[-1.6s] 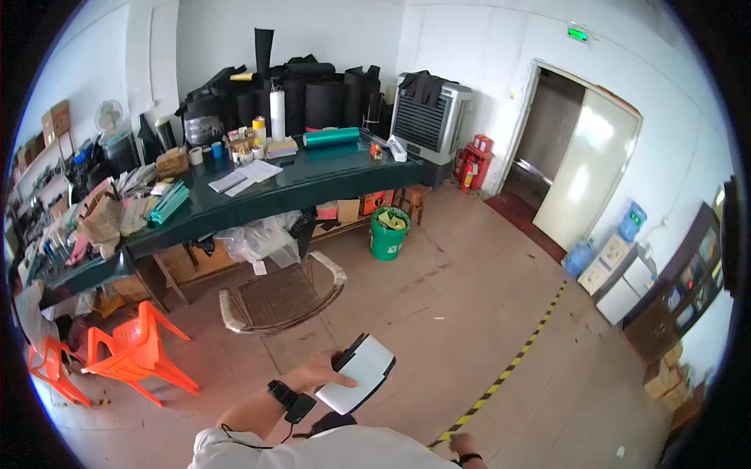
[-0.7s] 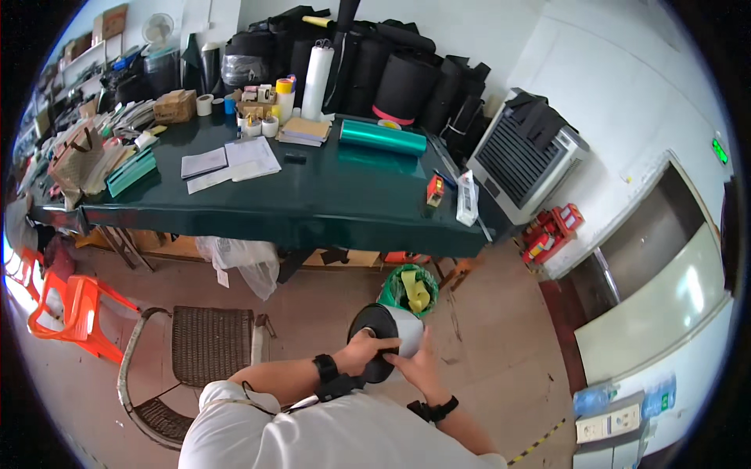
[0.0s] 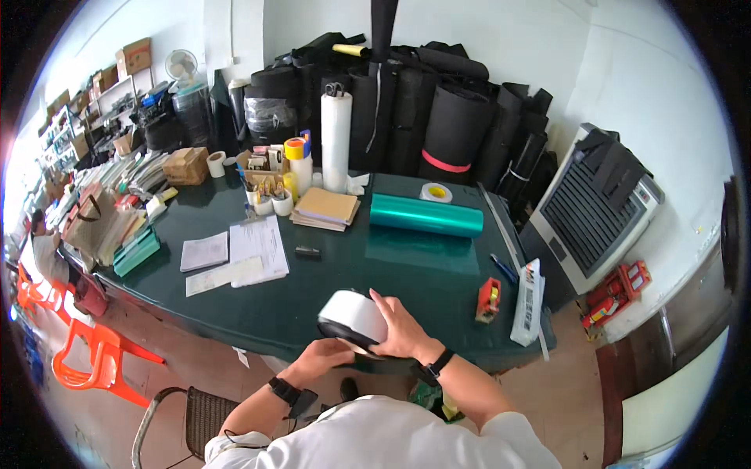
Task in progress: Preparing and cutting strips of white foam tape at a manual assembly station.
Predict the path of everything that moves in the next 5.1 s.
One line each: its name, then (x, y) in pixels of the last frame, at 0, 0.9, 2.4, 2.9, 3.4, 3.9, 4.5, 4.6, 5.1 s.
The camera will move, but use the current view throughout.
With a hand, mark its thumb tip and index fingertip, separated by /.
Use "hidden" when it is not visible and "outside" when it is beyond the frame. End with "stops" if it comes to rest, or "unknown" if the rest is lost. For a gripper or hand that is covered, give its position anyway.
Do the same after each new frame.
large black tape roll with white outer face: (354, 322) (398, 313) (357, 292) (342, 293) (329, 301) (335, 298) (262, 298) (251, 292) (239, 290)
red desktop tape dispenser: (488, 300) (488, 300) (488, 302) (493, 275) stops
left hand: (344, 352)/(344, 346) (408, 321)/(425, 276) (331, 320)/(329, 268) (321, 320)/(313, 267) (358, 340)/(340, 332) (381, 321)/(351, 302) (233, 305)/(249, 293) (225, 300)/(242, 290) (212, 295)/(233, 291)
right hand: (374, 349)/(378, 291) (436, 326)/(443, 305) (485, 302)/(502, 293) (464, 295)/(470, 297) (438, 331)/(443, 336) (441, 329)/(447, 335) (505, 327)/(510, 330) (513, 327)/(519, 326) (523, 327)/(539, 332)

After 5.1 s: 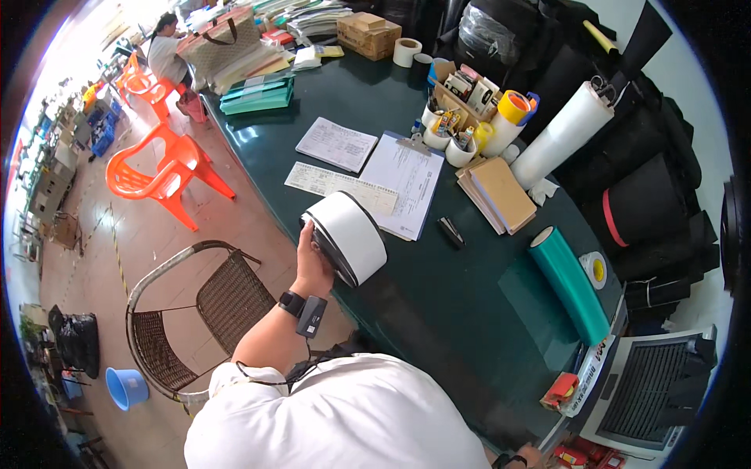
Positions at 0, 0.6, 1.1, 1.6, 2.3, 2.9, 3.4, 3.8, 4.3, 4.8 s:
long narrow paper slip: (341, 188) (352, 194) (355, 200) (366, 173) (371, 147) (371, 147) (346, 122) (338, 111) (332, 114) (332, 114)
small printed form pad: (336, 144) (336, 144) (336, 141) (338, 135) (339, 106) stops
blue clipboard with papers: (400, 184) (400, 184) (400, 184) (400, 184) (401, 189) (381, 175) (368, 151) (376, 137) stops
left hand: (309, 221)/(338, 227) (315, 195)/(314, 174) (319, 189)/(326, 169) (334, 174)/(367, 155) (366, 183)/(363, 189) (360, 183)/(365, 182) (343, 162)/(346, 161) (349, 149)/(351, 149) (332, 151)/(329, 156) (331, 150)/(331, 150)
right hand: (529, 441)/(531, 453) (492, 341)/(500, 337) (437, 338)/(445, 338) (430, 337)/(437, 338) (429, 252)/(431, 253) (405, 247)/(407, 248) (426, 272)/(425, 274) (425, 275)/(423, 276) (420, 264)/(420, 269) (415, 255)/(410, 262)

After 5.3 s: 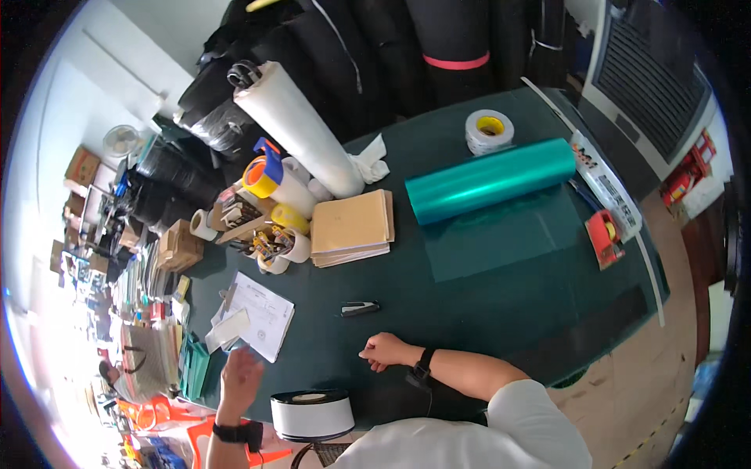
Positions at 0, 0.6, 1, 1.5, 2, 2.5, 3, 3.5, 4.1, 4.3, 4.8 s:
yellow tape roll on blue-orange dispenser: (263, 174) (263, 174) (263, 174) (263, 174) (262, 178) (265, 151) (274, 164) (265, 171) (267, 169) stops
open cardboard box of supplies: (238, 216) (238, 216) (238, 216) (238, 216) (238, 216) (238, 216) (238, 216) (245, 210) (236, 221) (230, 220) (223, 228)
left hand: (261, 367)/(249, 349) (292, 365)/(282, 341) (279, 379)/(274, 358) (275, 345)/(256, 334) (292, 354)/(263, 348) (291, 356)/(264, 350) (274, 352)/(248, 345) (254, 237)/(254, 222) (241, 246)/(241, 239) (242, 243)/(236, 226) (280, 170)/(253, 166)
right hand: (362, 355)/(368, 358) (387, 356)/(389, 357) (497, 354)/(499, 329) (250, 107)/(237, 69) (277, 193)/(270, 170) (276, 169)/(276, 150) (286, 180)/(280, 157) (282, 189)/(266, 152) (281, 187)/(271, 157) (277, 187)/(268, 150) (297, 196)/(303, 165)

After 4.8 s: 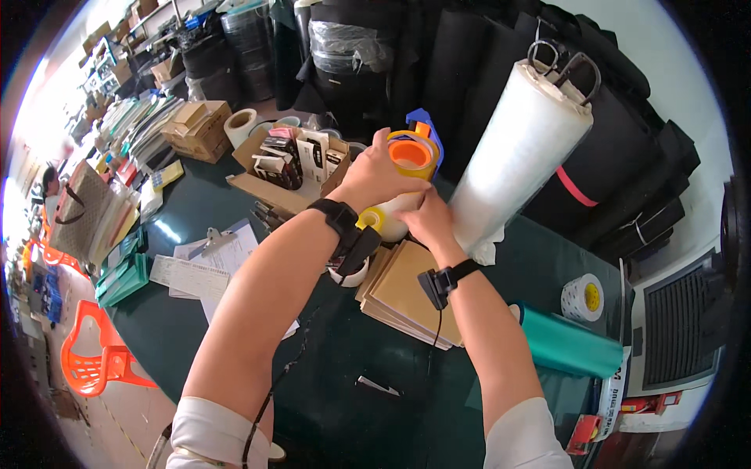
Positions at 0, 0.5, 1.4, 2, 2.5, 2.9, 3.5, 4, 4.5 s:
large black tape roll with white outer face: (279, 455) (279, 455) (279, 455) (279, 455) (279, 455) (279, 455) (279, 455) (279, 455) (261, 462)
yellow tape roll on blue-orange dispenser: (411, 154) (360, 145) (362, 149) (347, 158) stops
short white film roll: (399, 211) (356, 194) (361, 203) stops
white foam tape roll: (388, 166) (388, 166) (421, 170) (414, 230) (492, 456) outside outside outside outside
left hand: (429, 182)/(387, 134) (369, 173)/(336, 126) (367, 184)/(341, 125) (245, 336)/(206, 268) (184, 416)/(171, 385) (225, 459)/(213, 431) outside outside outside/(268, 464)
right hand: (398, 211)/(429, 182) (364, 200)/(374, 182) (408, 182)/(420, 180) (421, 242)/(412, 246) outside/(495, 463) outside outside unknown

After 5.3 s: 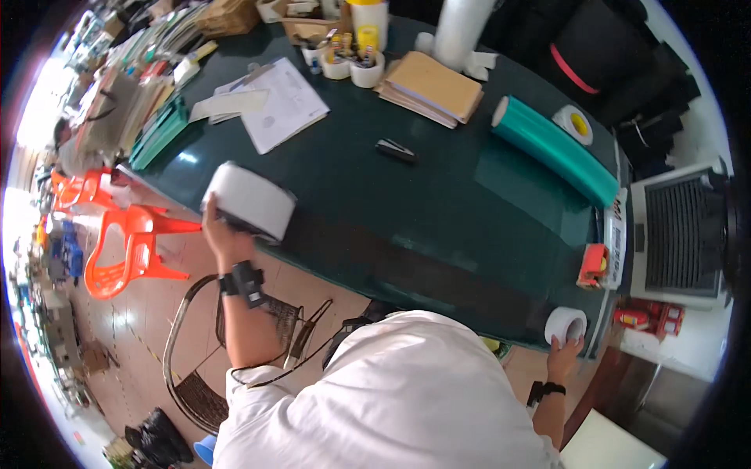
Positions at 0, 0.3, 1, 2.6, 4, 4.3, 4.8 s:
large black tape roll with white outer face: (249, 203) (220, 208) (220, 204) (246, 193) stops
white foam tape roll: (566, 327) (561, 324) (566, 332) (526, 300) (381, 303) (348, 287) (357, 266)
left hand: (210, 193)/(223, 186) (181, 200)/(196, 193) (203, 221)/(198, 215) (508, 334)/(533, 288) (372, 296)/(376, 283) (334, 275)/(334, 264) (324, 248)/(311, 237)
right hand: (555, 338)/(570, 336) (548, 342)/(562, 339) (555, 347)/(563, 344) (535, 312)/(537, 302) (525, 303)/(521, 304) (563, 322)/(561, 324) (566, 321)/(565, 325)

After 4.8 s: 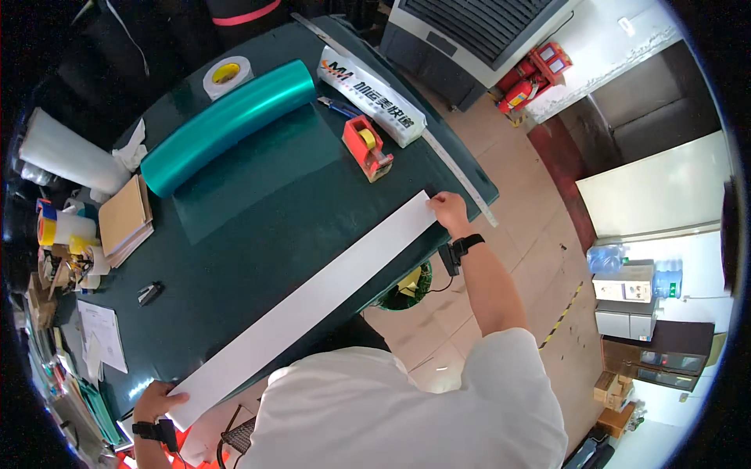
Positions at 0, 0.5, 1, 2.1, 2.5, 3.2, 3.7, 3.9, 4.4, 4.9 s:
white foam tape roll: (178, 409) (172, 403) (166, 404) (168, 420) (169, 411) (163, 398) (165, 397) (167, 395) (163, 407) (176, 401)
left hand: (183, 397)/(179, 394) (179, 392)/(176, 394) (173, 396)/(168, 398) (178, 406)/(173, 408) (176, 402)/(170, 405) (170, 395)/(162, 396) (173, 394)/(163, 392) (174, 393)/(163, 389) (175, 396)/(161, 398) (185, 386)/(168, 392)
right hand: (427, 201)/(433, 203) (434, 199)/(438, 201) (437, 197)/(441, 200) (456, 190)/(458, 192) (459, 190)/(460, 191) (444, 193)/(448, 196) (444, 194)/(449, 196) (446, 193)/(451, 196) (448, 192)/(452, 192) (463, 183)/(465, 183)

